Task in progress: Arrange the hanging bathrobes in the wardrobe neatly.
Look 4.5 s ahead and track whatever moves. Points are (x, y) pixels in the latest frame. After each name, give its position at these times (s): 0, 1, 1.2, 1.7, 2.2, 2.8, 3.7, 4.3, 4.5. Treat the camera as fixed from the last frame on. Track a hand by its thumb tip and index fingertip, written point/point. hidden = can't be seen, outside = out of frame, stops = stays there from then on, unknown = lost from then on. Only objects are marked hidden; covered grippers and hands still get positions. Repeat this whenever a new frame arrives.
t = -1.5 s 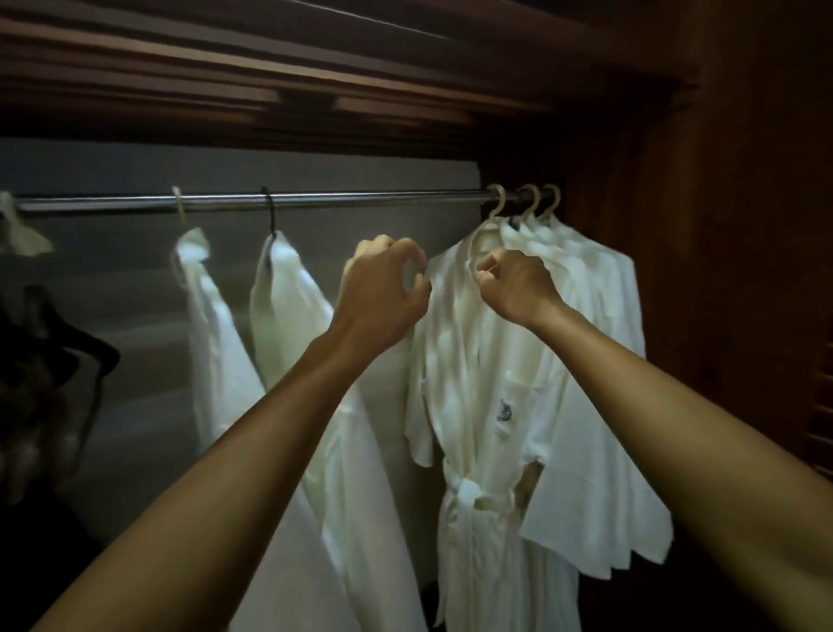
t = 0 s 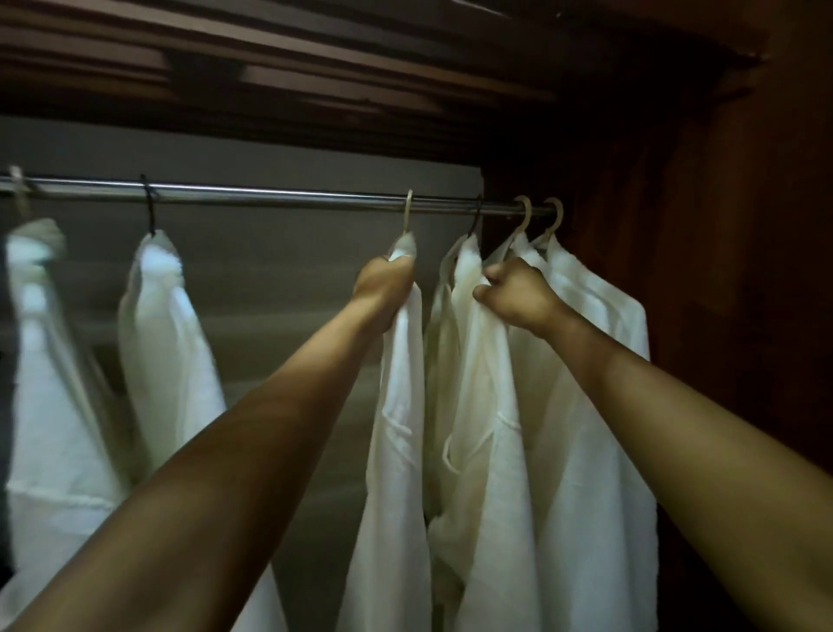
white bathrobe on cream hanger: (393, 456) (233, 477) (204, 485) (224, 490) (249, 484) (247, 378) stops
white bathrobe on dark hanger: (484, 456) (283, 484) (254, 492) (279, 498) (292, 497) (346, 359) stops
white bathrobe on cream hanger: (570, 463) (570, 463) (570, 463) (570, 463) (570, 463) (570, 463) (518, 417) (457, 444) (437, 447)
white bathrobe on cream hanger: (618, 332) (618, 332) (618, 332) (618, 332) (618, 332) (618, 332) (596, 426) (541, 436) (525, 438)
left hand: (413, 234)/(405, 278) (216, 231)/(225, 279) (206, 242)/(181, 263) (241, 248)/(245, 254) (257, 267)/(244, 249) (469, 254)/(461, 243) (577, 267)/(527, 279) (479, 271)/(473, 263) (452, 269)/(448, 264)
right hand: (478, 291)/(492, 297) (304, 299)/(319, 303) (301, 301)/(308, 310) (319, 293)/(324, 271) (318, 275)/(327, 276) (511, 266)/(503, 265) (589, 286)/(583, 281) (536, 286)/(533, 286) (522, 285)/(520, 291)

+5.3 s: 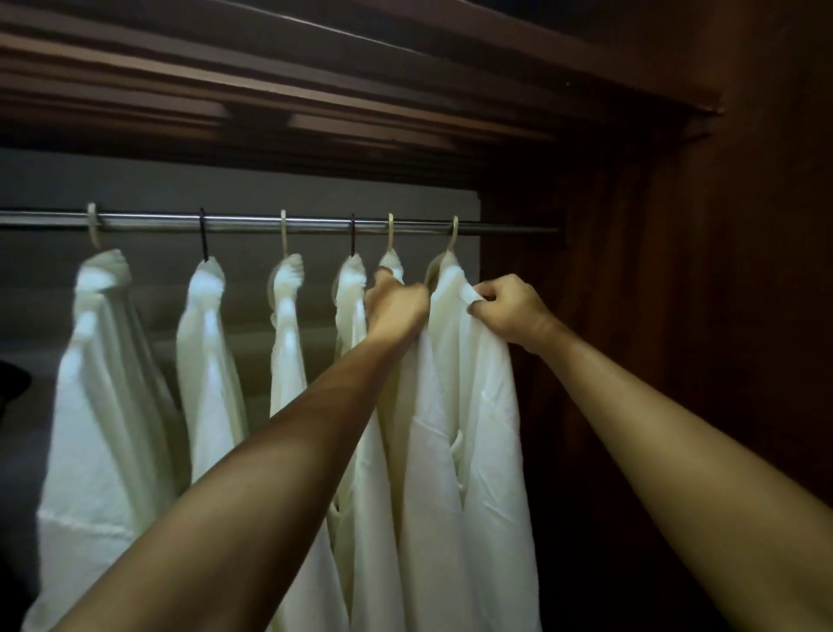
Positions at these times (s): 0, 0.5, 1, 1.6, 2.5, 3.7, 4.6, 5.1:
white bathrobe on cream hanger: (104, 443) (104, 443) (104, 443) (104, 443) (104, 443) (104, 443) (149, 486) (130, 514)
white bathrobe on dark hanger: (215, 397) (215, 397) (215, 397) (215, 397) (215, 397) (215, 397) (215, 397) (197, 493)
white bathrobe on cream hanger: (289, 365) (289, 365) (289, 365) (289, 365) (289, 365) (300, 423) (274, 470) (274, 470)
white bathrobe on dark hanger: (364, 482) (364, 482) (376, 416) (378, 410) (395, 503) stops
white bathrobe on cream hanger: (426, 456) (424, 437) (442, 377) (442, 377) (442, 377) (446, 397) (469, 478) (469, 478)
white bathrobe on cream hanger: (492, 450) (488, 441) (492, 404) (493, 399) (526, 461) stops
left hand: (409, 285)/(383, 258) (423, 285)/(406, 261) (398, 234)/(391, 223) (419, 238)/(405, 224) (372, 228)/(364, 200) (309, 239)/(302, 201) (112, 239)/(96, 201) (109, 232)/(98, 189)
right hand: (477, 305)/(475, 310) (460, 303)/(461, 301) (446, 251)/(450, 216) (458, 244)/(453, 209) (436, 232)/(442, 191) (430, 250)/(411, 211) (227, 257)/(208, 208) (224, 268)/(192, 217)

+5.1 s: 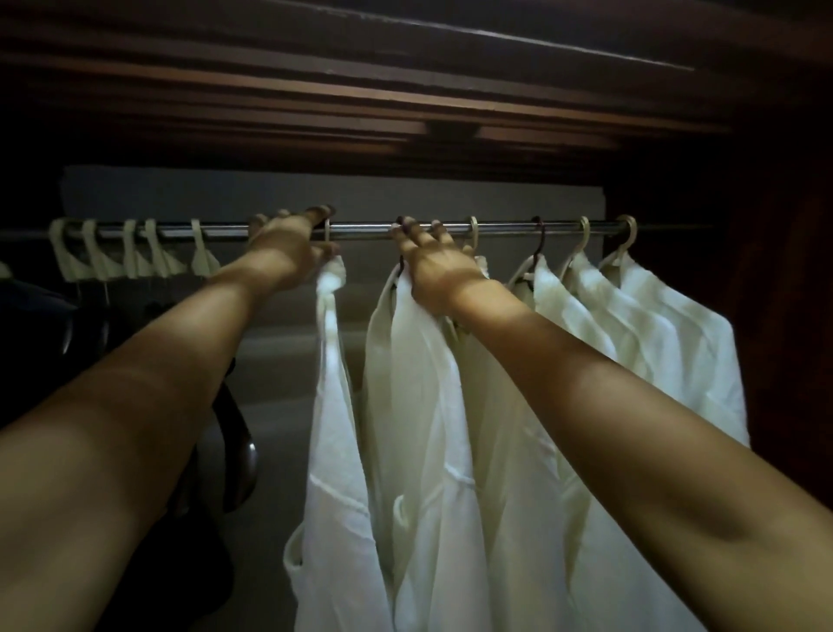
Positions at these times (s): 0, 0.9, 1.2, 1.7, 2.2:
white bathrobe on cream hanger: (335, 482) (356, 512) (357, 555) (342, 563) (342, 563)
white bathrobe on dark hanger: (423, 469) (434, 514) (434, 514) (434, 518) (441, 546)
white bathrobe on cream hanger: (514, 469) (522, 496) (551, 554) stops
white bathrobe on cream hanger: (631, 345) (631, 345) (631, 345) (631, 345) (727, 576)
left hand: (339, 241)/(326, 203) outside outside outside outside
right hand: (424, 271)/(395, 225) outside outside outside/(725, 612) outside

